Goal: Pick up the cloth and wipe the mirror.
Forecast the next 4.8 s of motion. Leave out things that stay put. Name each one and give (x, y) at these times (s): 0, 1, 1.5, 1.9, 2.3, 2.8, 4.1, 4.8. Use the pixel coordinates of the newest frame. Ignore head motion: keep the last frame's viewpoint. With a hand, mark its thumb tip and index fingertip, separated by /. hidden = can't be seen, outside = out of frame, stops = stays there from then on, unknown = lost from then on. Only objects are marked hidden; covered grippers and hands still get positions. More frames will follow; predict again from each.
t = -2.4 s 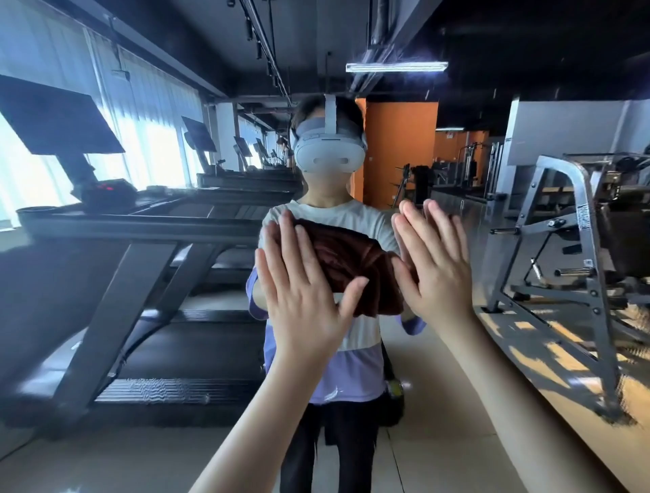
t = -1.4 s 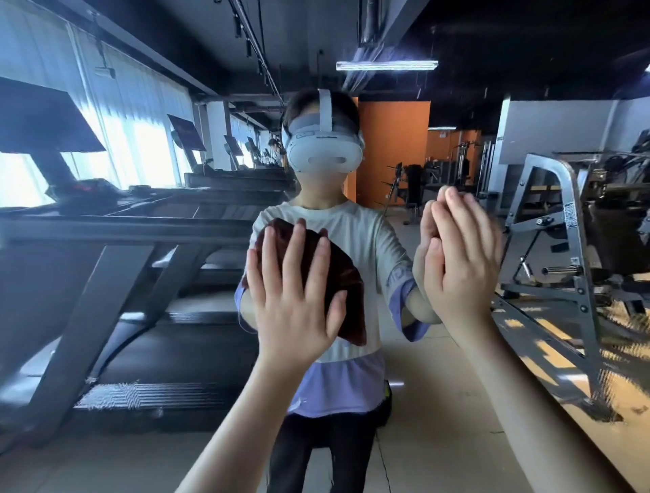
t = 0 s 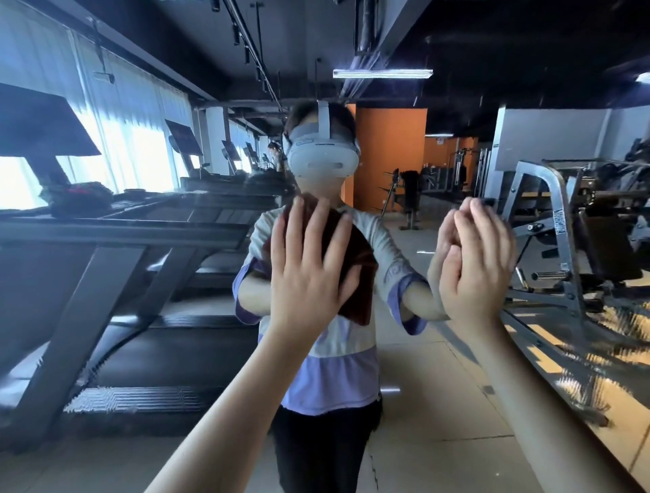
dark brown cloth: (323, 256) (357, 242) (375, 245) (382, 243) (403, 258) (413, 250) (445, 242) (474, 235)
left hand: (354, 246)/(336, 210) (388, 229)/(364, 193) (409, 239)/(386, 202) (413, 236)/(395, 199) (444, 252)/(419, 219) (450, 245)/(427, 211) (479, 239)/(462, 200) (513, 231)/(487, 195)
right hand: (466, 240)/(465, 209) (468, 240)/(464, 210) (464, 243)/(458, 214) (466, 245)/(459, 215) (479, 249)/(467, 221) (504, 258)/(495, 234) (558, 263)/(561, 233) (558, 262)/(555, 234)

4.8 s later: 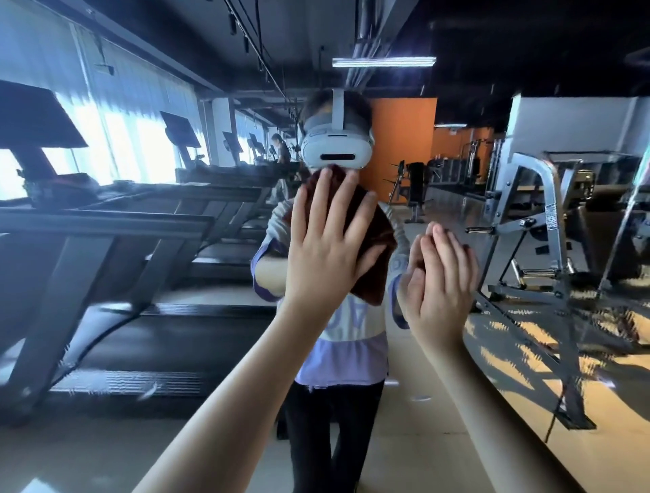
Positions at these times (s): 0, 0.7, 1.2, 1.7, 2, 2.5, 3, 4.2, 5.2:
dark brown cloth: (341, 232) (313, 293) (338, 289) (361, 286) (372, 258) (398, 279) (412, 264) (464, 204) (483, 259)
left hand: (378, 229)/(356, 192) (344, 289)/(322, 257) (370, 285)/(350, 253) (389, 281)/(368, 246) (395, 250)/(371, 216) (426, 273)/(408, 239) (450, 260)/(427, 222) (502, 203)/(484, 157) (518, 255)/(509, 213)
right hand: (428, 262)/(430, 232) (430, 261)/(432, 231) (430, 262)/(431, 232) (442, 270)/(437, 240) (474, 275)/(468, 247) (513, 276)/(515, 243) (510, 275)/(510, 244) (534, 274)/(528, 245) (597, 257)/(602, 226)

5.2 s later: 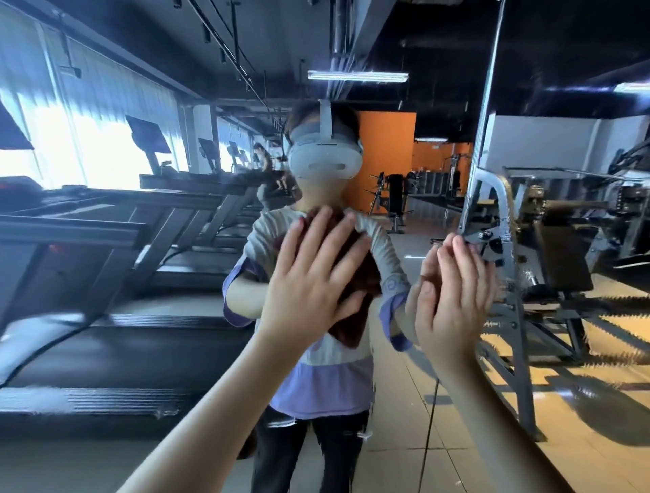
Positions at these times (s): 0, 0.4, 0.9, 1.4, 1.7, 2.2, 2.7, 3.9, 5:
dark brown cloth: (328, 274) (336, 297) (334, 308) (328, 317) (334, 306) (359, 315) (400, 291) (415, 326) (432, 313)
left hand: (363, 271)/(353, 227) (371, 299)/(362, 259) (368, 314)/(363, 271) (359, 324)/(354, 282) (370, 307)/(353, 269) (397, 314)/(377, 274) (437, 287)/(415, 246) (449, 328)/(436, 289) (469, 309)/(445, 271)
right hand: (437, 274)/(446, 242) (439, 276)/(446, 244) (439, 277)/(445, 245) (440, 277)/(447, 247) (441, 277)/(446, 247) (457, 283)/(456, 252) (483, 285)/(478, 257) (516, 297)/(513, 269) (514, 297)/(512, 269)

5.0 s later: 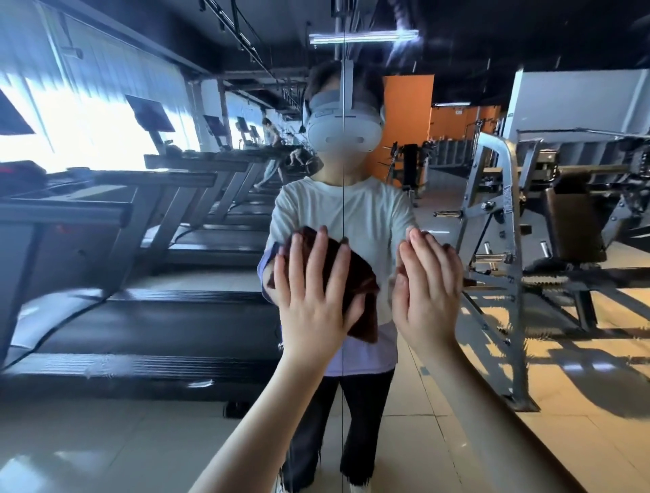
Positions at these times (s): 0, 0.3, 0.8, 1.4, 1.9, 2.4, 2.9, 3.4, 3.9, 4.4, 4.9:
dark brown cloth: (325, 281) (351, 223) (365, 193) (383, 224) (384, 218) (387, 246) (381, 296) (399, 302) (420, 276) (455, 257) (446, 201)
left hand: (363, 277)/(340, 239) (388, 217)/(358, 174) (402, 185)/(370, 138) (423, 228)/(409, 175) (422, 213)/(402, 165) (423, 242)/(399, 199) (407, 288)/(373, 259) (423, 290)/(387, 262) (449, 270)/(422, 235) (490, 260)/(479, 213) (486, 201)/(467, 147)
right hand: (409, 265)/(408, 235) (442, 260)/(443, 232) (444, 263)/(440, 234) (458, 258)/(455, 231) (473, 251)/(476, 224) (479, 254)/(479, 226) (481, 256)/(476, 227) (480, 256)/(478, 228) (531, 260)/(531, 232) (547, 253)/(545, 226) (546, 253)/(543, 224)

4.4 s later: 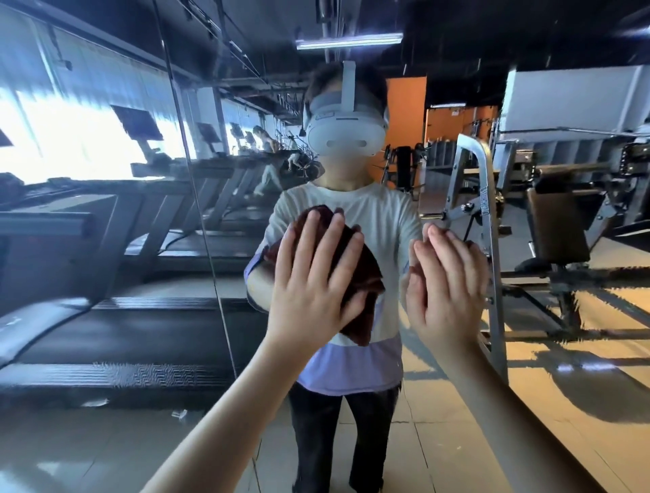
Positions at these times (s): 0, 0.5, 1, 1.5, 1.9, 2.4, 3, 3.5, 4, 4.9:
dark brown cloth: (328, 270) (306, 214) (329, 216) (340, 220) (358, 226) (366, 190) (393, 178) (400, 217) (419, 240) (419, 293)
left hand: (366, 273)/(350, 225) (349, 213)/(322, 158) (368, 207)/(339, 158) (375, 211)/(342, 167) (394, 233)/(395, 187) (403, 186)/(385, 140) (430, 168)/(409, 125) (439, 213)/(421, 171) (458, 239)/(444, 197) (451, 285)/(427, 257)
right hand: (421, 264)/(420, 237) (421, 265)/(419, 235) (457, 245)/(451, 221) (456, 248)/(451, 219) (455, 249)/(452, 219) (457, 246)/(451, 218) (505, 227)/(494, 202) (511, 235)/(508, 206) (512, 235)/(515, 202) (526, 234)/(519, 206)

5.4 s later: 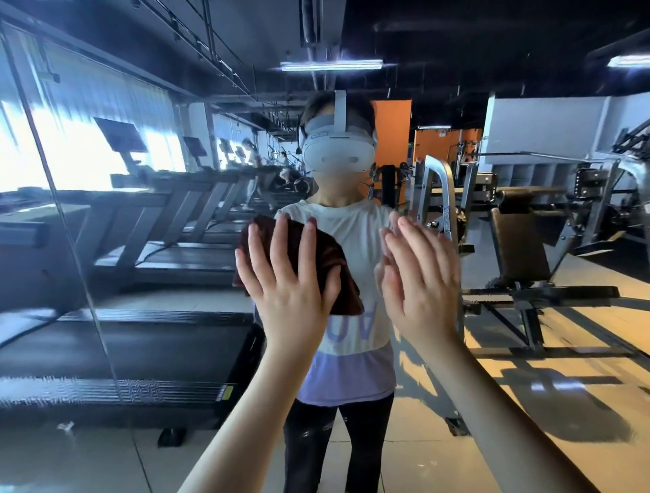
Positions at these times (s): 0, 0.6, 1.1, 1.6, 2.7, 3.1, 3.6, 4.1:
dark brown cloth: (299, 265) (323, 217) (336, 203) (356, 214) (370, 297) (379, 299) (408, 283) (445, 288)
left hand: (330, 255)/(301, 224) (357, 209)/(333, 169) (374, 202)/(355, 157) (393, 219)/(384, 174) (409, 304)/(404, 268) (415, 309)/(415, 273) (444, 286)/(435, 249) (480, 290)/(473, 253)
right hand: (395, 254)/(393, 227) (420, 250)/(419, 222) (439, 251)/(436, 223) (469, 245)/(469, 216) (473, 244)/(470, 217) (478, 243)/(470, 216) (519, 247)/(513, 218) (534, 256)/(525, 228)

